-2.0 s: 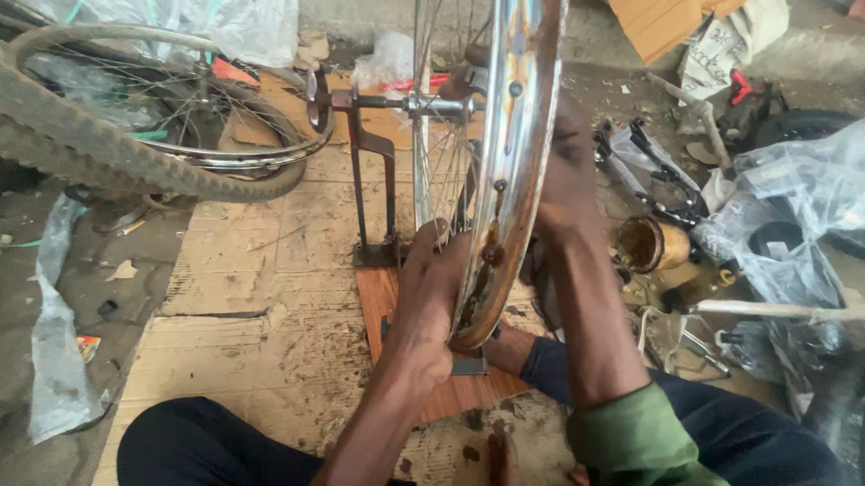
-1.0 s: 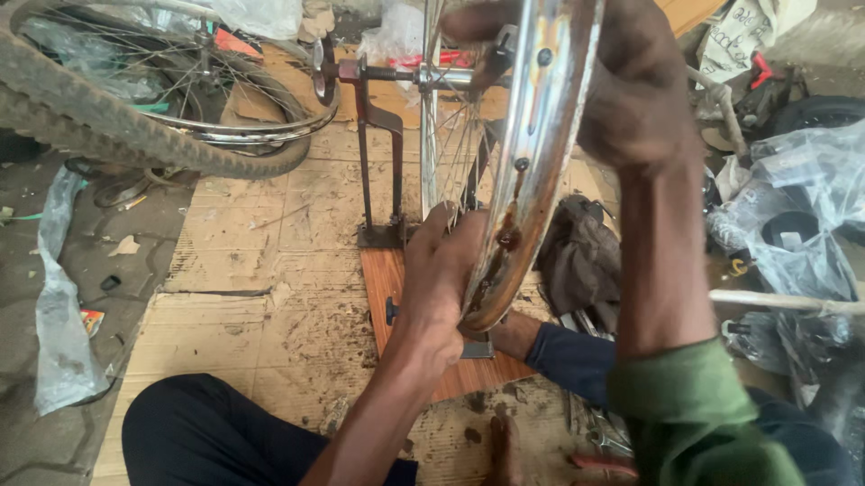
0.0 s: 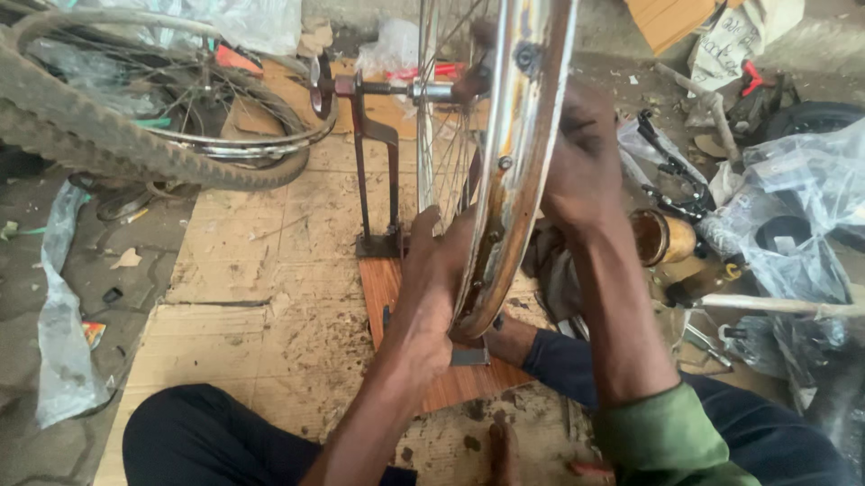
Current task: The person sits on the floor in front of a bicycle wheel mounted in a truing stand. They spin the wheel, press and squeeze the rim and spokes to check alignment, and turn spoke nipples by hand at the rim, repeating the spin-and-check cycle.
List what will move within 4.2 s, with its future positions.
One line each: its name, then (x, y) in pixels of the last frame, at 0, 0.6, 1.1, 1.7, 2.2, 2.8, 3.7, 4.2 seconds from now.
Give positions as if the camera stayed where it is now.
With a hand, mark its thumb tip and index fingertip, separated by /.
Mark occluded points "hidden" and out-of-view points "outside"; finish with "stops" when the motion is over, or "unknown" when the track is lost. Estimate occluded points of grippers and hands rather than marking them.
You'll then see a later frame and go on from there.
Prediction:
left hand: (475, 217)/(428, 219) (464, 217)/(438, 223) (464, 212)/(442, 219) (465, 221)/(455, 222) (463, 212)/(474, 232) (465, 218)/(475, 236) (470, 232)/(439, 236) (471, 223)/(439, 228)
right hand: (499, 111)/(482, 83) (541, 50)/(594, 2) (497, 102)/(534, 71) (509, 64)/(500, 20) (481, 52)/outside (498, 99)/(517, 63) (510, 93)/(507, 56) (486, 107)/(512, 80)

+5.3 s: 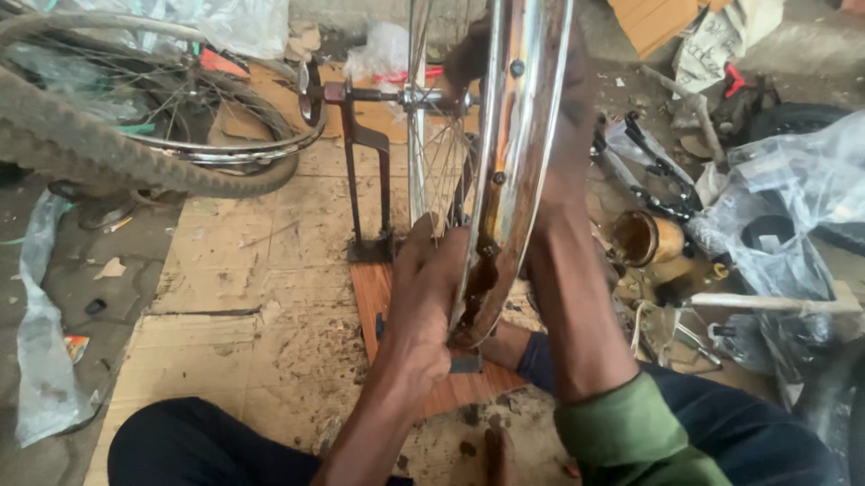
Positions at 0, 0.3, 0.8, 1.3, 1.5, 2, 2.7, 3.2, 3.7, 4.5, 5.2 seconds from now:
round silver spoke wrench: hidden hidden (483, 73) (480, 111) (480, 123) (478, 148) hidden hidden hidden hidden hidden
left hand: (463, 232)/(428, 228) (471, 241)/(431, 234) (467, 232)/(431, 229) (463, 210)/(474, 235) (462, 226)/(409, 220) (467, 236)/(421, 237) (468, 227)/(429, 240) (460, 224)/(435, 235) (428, 207)/(462, 254) (460, 234)/(428, 225) (457, 231)/(433, 225)
right hand: (512, 65)/(485, 20) (496, 54)/(479, 46) (452, 69)/(545, 26) (516, 58)/(522, 47) (538, 108)/(569, 72) (499, 142)/(483, 132) (505, 118)/(512, 93) (509, 146)/(521, 128) (507, 157)/(550, 125) (500, 101)/(519, 60) (489, 42)/(537, 75)

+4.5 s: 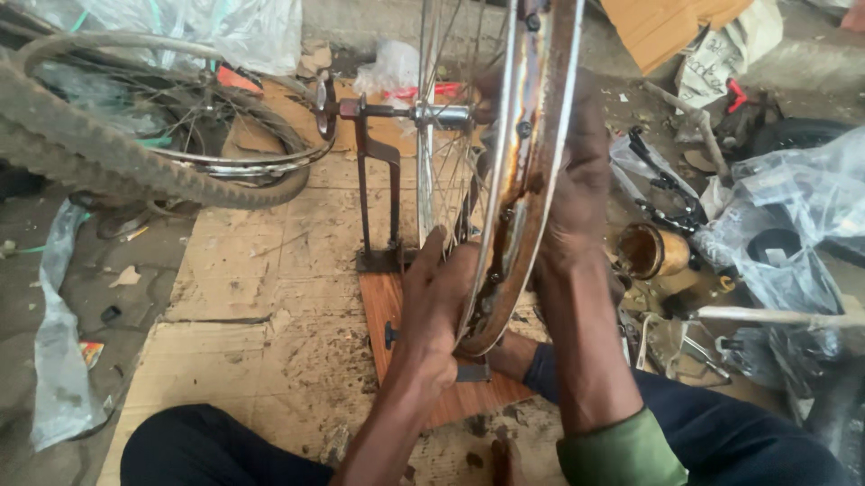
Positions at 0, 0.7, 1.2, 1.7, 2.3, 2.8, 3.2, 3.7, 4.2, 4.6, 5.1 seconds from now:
left hand: (469, 245)/(436, 236) (466, 242)/(441, 236) (473, 234)/(413, 228) (471, 229)/(469, 240) (473, 243)/(437, 246) (460, 245)/(426, 246) (473, 242)/(430, 236) (470, 233)/(449, 230) (475, 239)/(438, 243) (472, 247)/(416, 245) (474, 248)/(461, 250)
right hand: (508, 118)/(527, 79) (498, 63)/(545, 93) (526, 133)/(546, 96) (496, 141)/(521, 100) (515, 165)/(520, 138) (530, 159)/(572, 102) (531, 87)/(504, 66) (490, 45)/(567, 44) (533, 117)/(536, 79) (531, 134)/(561, 86) (502, 130)/(512, 89)

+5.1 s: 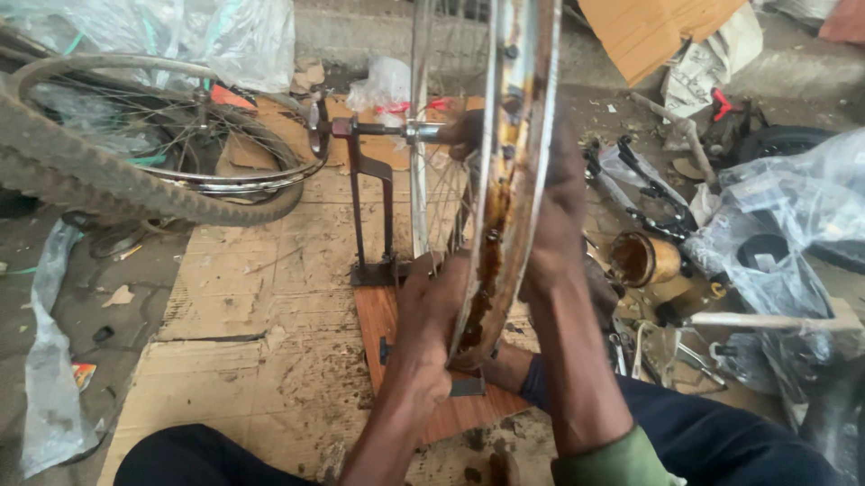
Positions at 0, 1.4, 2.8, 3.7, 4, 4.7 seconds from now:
rusty chrome bicycle wheel: (489, 175) (486, 240) (496, 236) stops
left hand: (466, 261)/(455, 263) (523, 182)/(525, 113) (548, 273)/(521, 204) (537, 256)/(502, 262) (522, 292)/(501, 297) (543, 266)/(505, 214)
right hand: (489, 146)/(498, 107) (505, 286)/(502, 272) (521, 276)/(518, 271) (522, 291)/(519, 288) (521, 289)/(518, 286) (519, 283)/(515, 280)

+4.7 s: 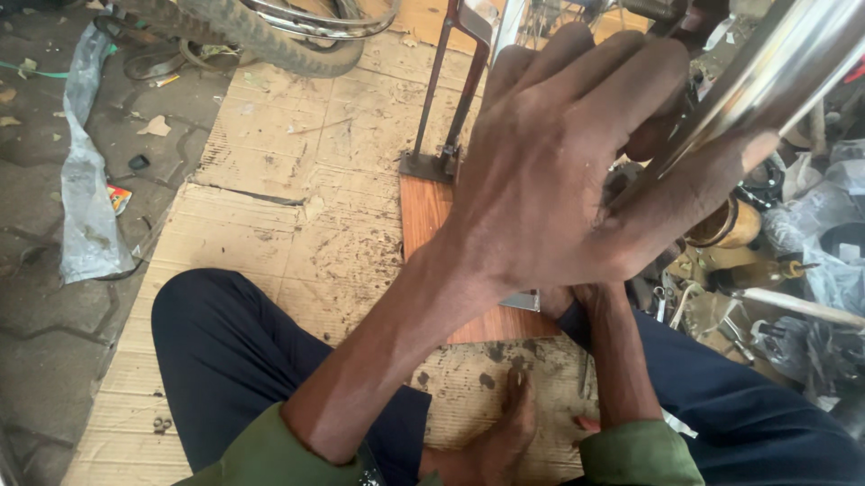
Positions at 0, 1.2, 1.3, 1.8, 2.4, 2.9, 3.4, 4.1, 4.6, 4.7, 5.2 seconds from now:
rusty chrome bicycle wheel: (655, 128) (567, 88) (564, 89) (582, 83) (623, 83) (625, 78) (609, 79) (611, 81) (617, 72) (628, 75) (624, 68)
round silver spoke wrench: hidden (607, 184) (606, 183) hidden hidden hidden outside outside hidden hidden hidden
left hand: (712, 182)/(662, 108) (483, 191)/(491, 186) (489, 194)/(494, 184) (506, 172)/(492, 176) (555, 155)/(554, 179) (546, 149)/(553, 169) (522, 189)/(484, 155) (548, 145)/(499, 153) (551, 156)/(495, 159) (550, 154)/(499, 160) (559, 146)/(512, 160)
right hand: (568, 214)/(564, 210) (581, 207)/(631, 158) (575, 211)/(630, 157) (591, 126)/(625, 69) outside (628, 13)/outside outside outside outside (681, 17)/outside outside

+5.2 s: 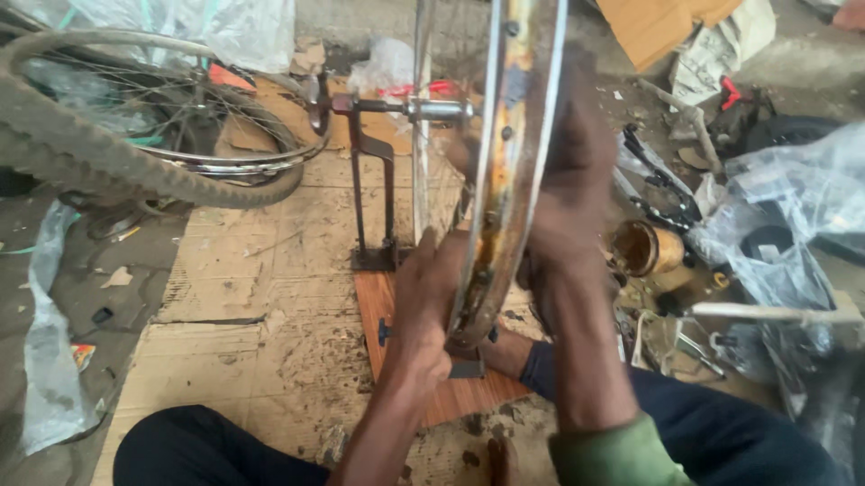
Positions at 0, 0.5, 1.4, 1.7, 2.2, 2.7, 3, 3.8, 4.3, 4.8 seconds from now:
left hand: (463, 231)/(443, 242) (448, 226)/(434, 240) (460, 232)/(471, 257) (462, 227)/(470, 250) (457, 237)/(466, 244) (459, 244)/(427, 232) (463, 233)/(426, 236) (465, 241)/(430, 242) (453, 246)/(424, 235) (471, 242)/(445, 238)
right hand: (465, 128)/(499, 102) (492, 158)/(520, 161) (487, 84)/(488, 53) (474, 33)/(539, 49) (495, 126)/(517, 78) (497, 160)/(503, 133) (483, 124)/(476, 101) (511, 154)/(516, 121) (525, 165)/(555, 131) (511, 96)/(498, 65)

